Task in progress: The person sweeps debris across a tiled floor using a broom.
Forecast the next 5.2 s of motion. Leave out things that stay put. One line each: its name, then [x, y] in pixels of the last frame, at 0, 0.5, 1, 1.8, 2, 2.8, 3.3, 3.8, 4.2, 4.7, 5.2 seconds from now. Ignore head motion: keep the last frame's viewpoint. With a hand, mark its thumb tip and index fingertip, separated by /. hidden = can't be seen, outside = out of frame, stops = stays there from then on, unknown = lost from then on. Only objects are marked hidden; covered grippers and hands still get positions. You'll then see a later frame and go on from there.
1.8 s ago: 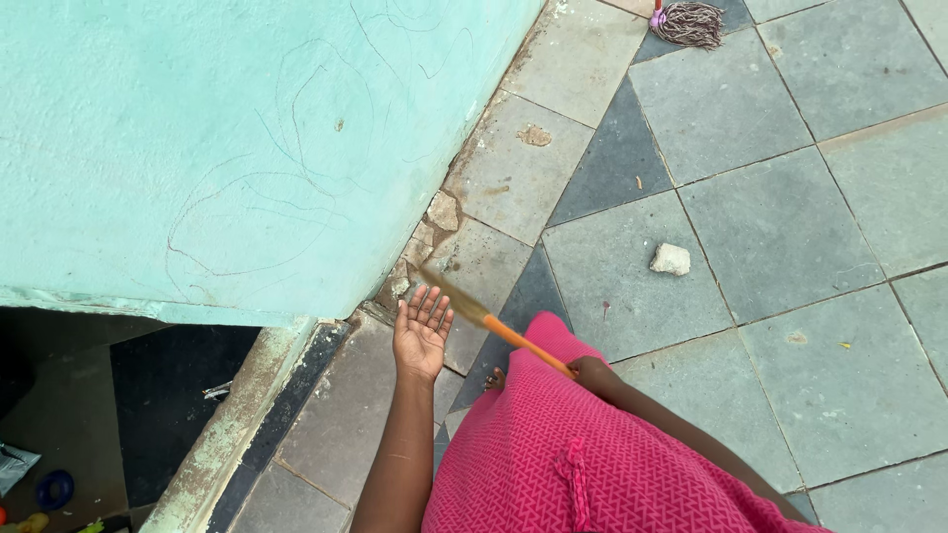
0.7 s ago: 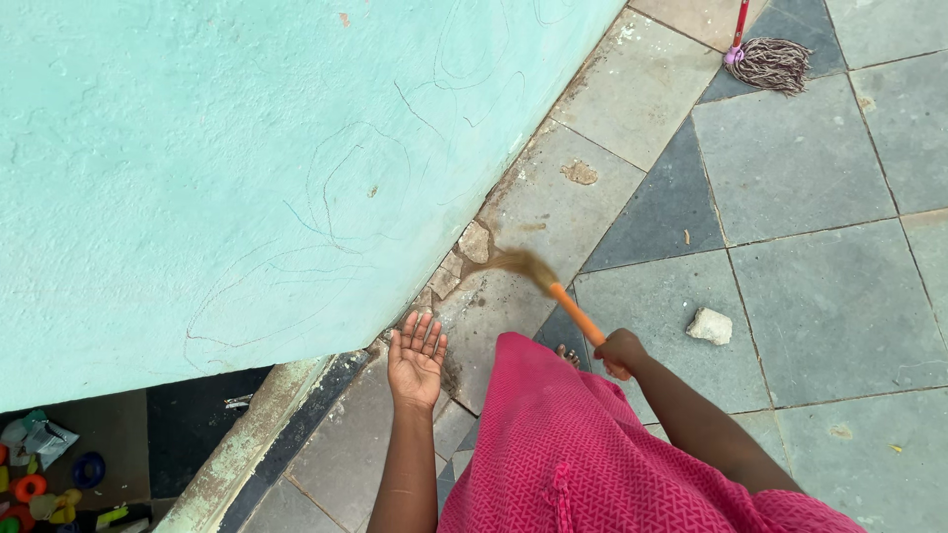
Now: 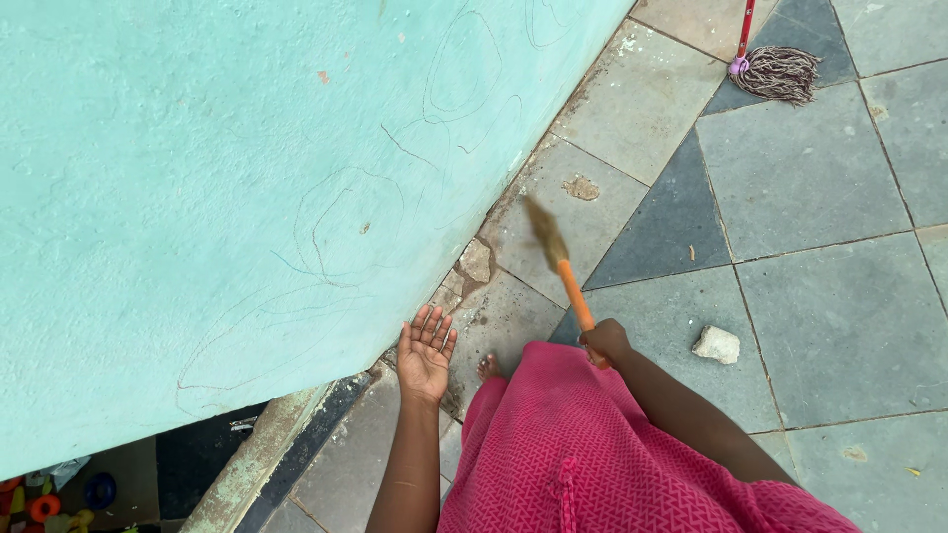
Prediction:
grass broom with orange handle: [567, 277] [527, 299] [530, 285] [632, 300] [668, 280] [671, 303] [782, 305] [644, 348] [711, 327] [679, 300] [765, 373]
left hand: [405, 321]/[428, 307] [406, 246]/[431, 240] [413, 213]/[437, 211] [474, 182]/[496, 185] [492, 178]/[513, 182] [600, 160]/[622, 169] [668, 128]/[687, 144] [703, 102]/[716, 125] [732, 115]/[741, 139] [747, 130]/[756, 154] [796, 141]/[806, 166]
right hand: [576, 340]/[582, 344] [572, 366]/[578, 360] [575, 371]/[579, 356] [628, 385]/[636, 382] [634, 370]/[644, 367] [672, 416]/[682, 402] [681, 389]/[711, 391] [617, 333]/[612, 340] [592, 346]/[604, 352] [619, 308]/[614, 314] [652, 356]/[655, 367]

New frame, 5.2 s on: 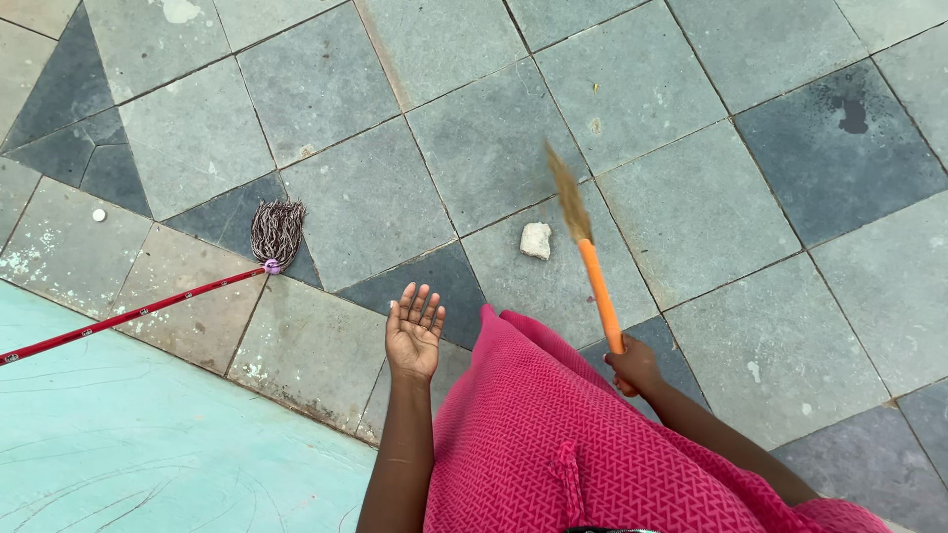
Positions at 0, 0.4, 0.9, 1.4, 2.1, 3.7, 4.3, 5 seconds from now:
grass broom with orange handle: [590, 256] [576, 268] [574, 221] [576, 239] [613, 254] [589, 261] [704, 290] [753, 287]
left hand: [393, 306]/[413, 289] [414, 267]/[435, 255] [393, 181]/[416, 175] [395, 172]/[418, 170] [412, 181]/[434, 182] unknown
right hand: [604, 358]/[610, 347] [580, 334]/[587, 336] [568, 324]/[580, 319] [559, 319]/[567, 324] [574, 331]/[584, 332] [602, 358]/[609, 344] [669, 345]/[671, 349] [710, 327]/[710, 335]

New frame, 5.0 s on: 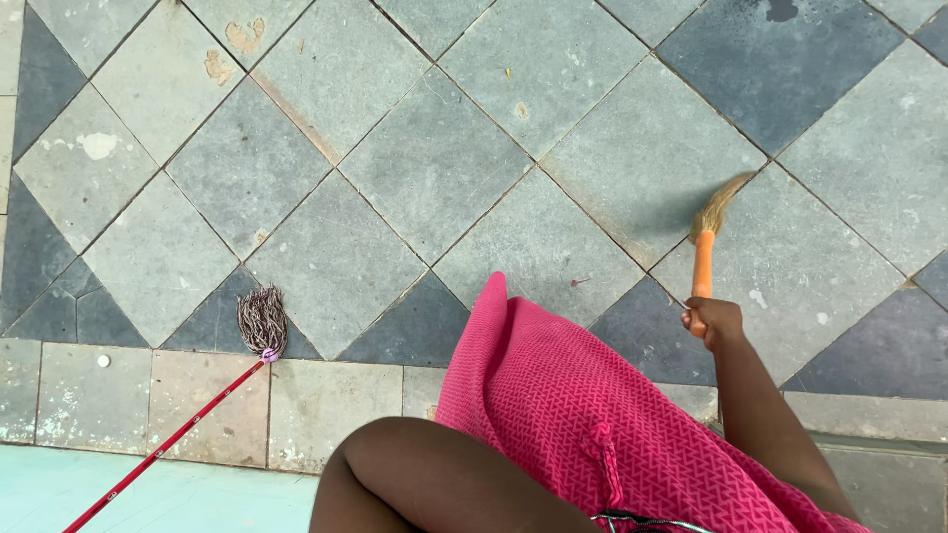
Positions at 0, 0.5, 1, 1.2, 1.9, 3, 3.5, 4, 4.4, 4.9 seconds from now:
grass broom with orange handle: [705, 246] [565, 238] [582, 202] [513, 188] [455, 235] [537, 197] [474, 241] [455, 290] [511, 231] [401, 304]
right hand: [675, 299]/[678, 305] [610, 322]/[613, 306] [586, 276]/[592, 277] [563, 279]/[573, 257] [520, 303]/[529, 292] [539, 279]/[548, 266] [531, 329]/[537, 305] [520, 325]/[525, 326] [524, 311]/[529, 309] [477, 382]/[480, 357]

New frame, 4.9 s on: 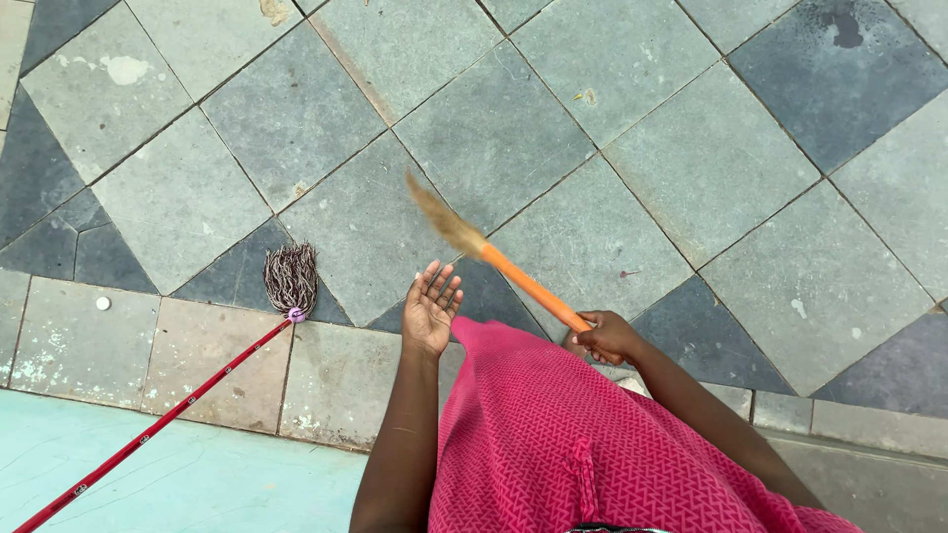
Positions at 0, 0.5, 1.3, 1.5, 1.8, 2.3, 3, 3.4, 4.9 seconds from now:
grass broom with orange handle: [496, 259] [530, 288] [637, 225] [549, 200] [690, 134] [610, 174] [713, 125] [565, 83] [706, 34]
left hand: [419, 275]/[436, 264] [400, 274]/[418, 263] [448, 208]/[470, 201] [470, 176]/[498, 169] [480, 150]/[509, 140] [497, 131]/[523, 125] [506, 57]/[534, 54] outside/[525, 1] outside
right hand: [576, 345]/[572, 322] [570, 353]/[574, 350] [628, 289]/[631, 290] [618, 281]/[615, 261] [693, 237]/[702, 223] [649, 252]/[649, 242] [686, 186]/[690, 191] [620, 172]/[624, 156] [715, 102]/[716, 107]

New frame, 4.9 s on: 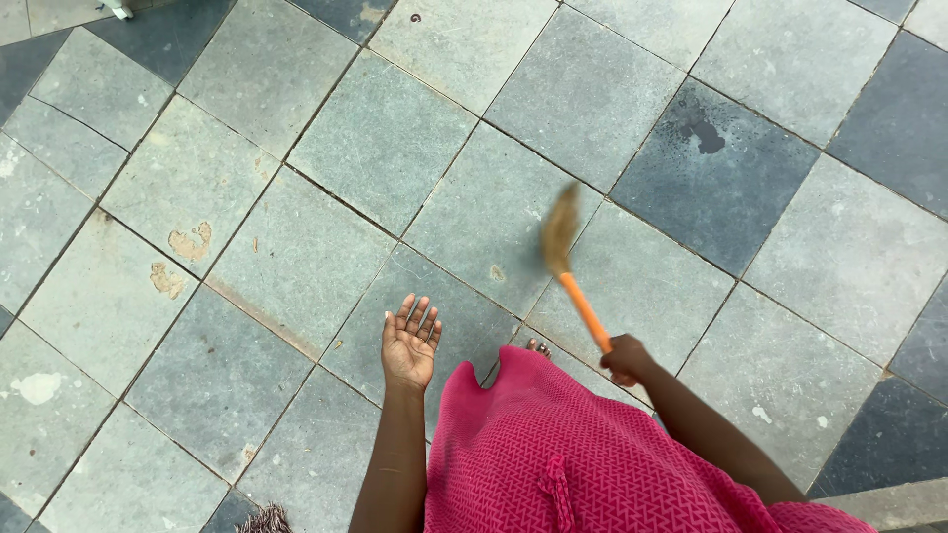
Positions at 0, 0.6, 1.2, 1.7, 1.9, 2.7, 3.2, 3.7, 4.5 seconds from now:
grass broom with orange handle: [570, 286] [687, 226] [612, 256] [620, 232] [679, 229] [609, 205] [464, 276] [580, 178] [572, 137]
left hand: [388, 314]/[412, 299] [404, 292]/[427, 277] [412, 277]/[435, 264] [405, 286]/[429, 272] [400, 292]/[423, 277] [393, 287]/[416, 272] [361, 247]/[386, 234] [311, 209]/[337, 198] [308, 179]/[333, 168]
right hand: [601, 361]/[605, 356] [663, 302]/[670, 299] [623, 357]/[627, 343] [652, 337]/[663, 313] [671, 325]/[682, 312] [631, 309]/[636, 289] [528, 338]/[528, 326] [559, 244]/[570, 248] [563, 220]/[571, 219]

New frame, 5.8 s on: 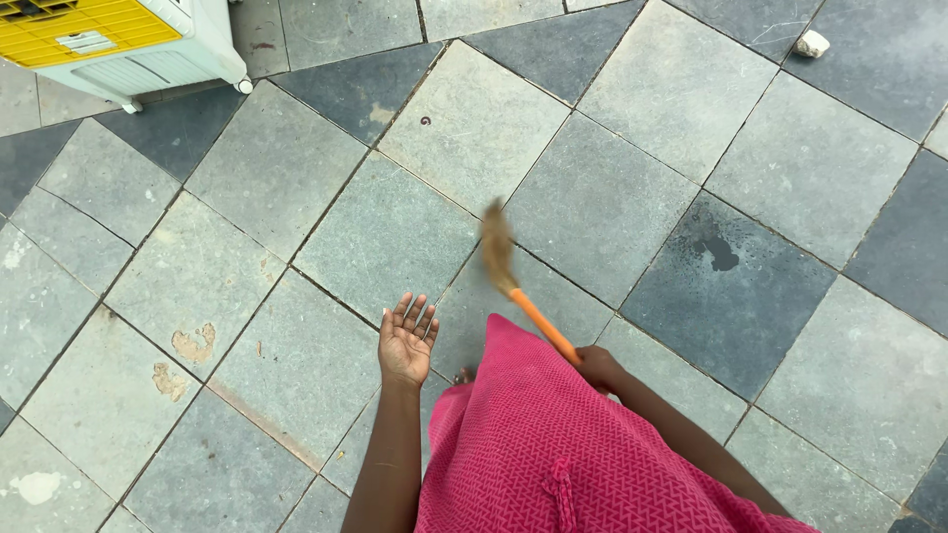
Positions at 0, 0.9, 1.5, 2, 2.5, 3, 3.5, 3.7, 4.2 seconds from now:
grass broom with orange handle: [518, 298] [526, 250] [654, 214] [537, 177] [713, 203] [649, 111] [627, 137] [554, 136] [696, 68]
left hand: [386, 310]/[409, 296] [389, 208]/[414, 201] [370, 175]/[397, 170] [395, 146]/[425, 141] [438, 113]/[466, 108] [477, 76]/[504, 73] [439, 106]/[465, 99] [439, 95]/[464, 88] [424, 44]/[450, 39]
right hand: [572, 372]/[578, 355] [563, 323]/[566, 317] [611, 268]/[618, 271] [592, 277]/[598, 249] [682, 248]/[690, 255] [682, 215]/[689, 194] [644, 208]/[645, 208] [620, 201]/[615, 189] [665, 127]/[669, 131]

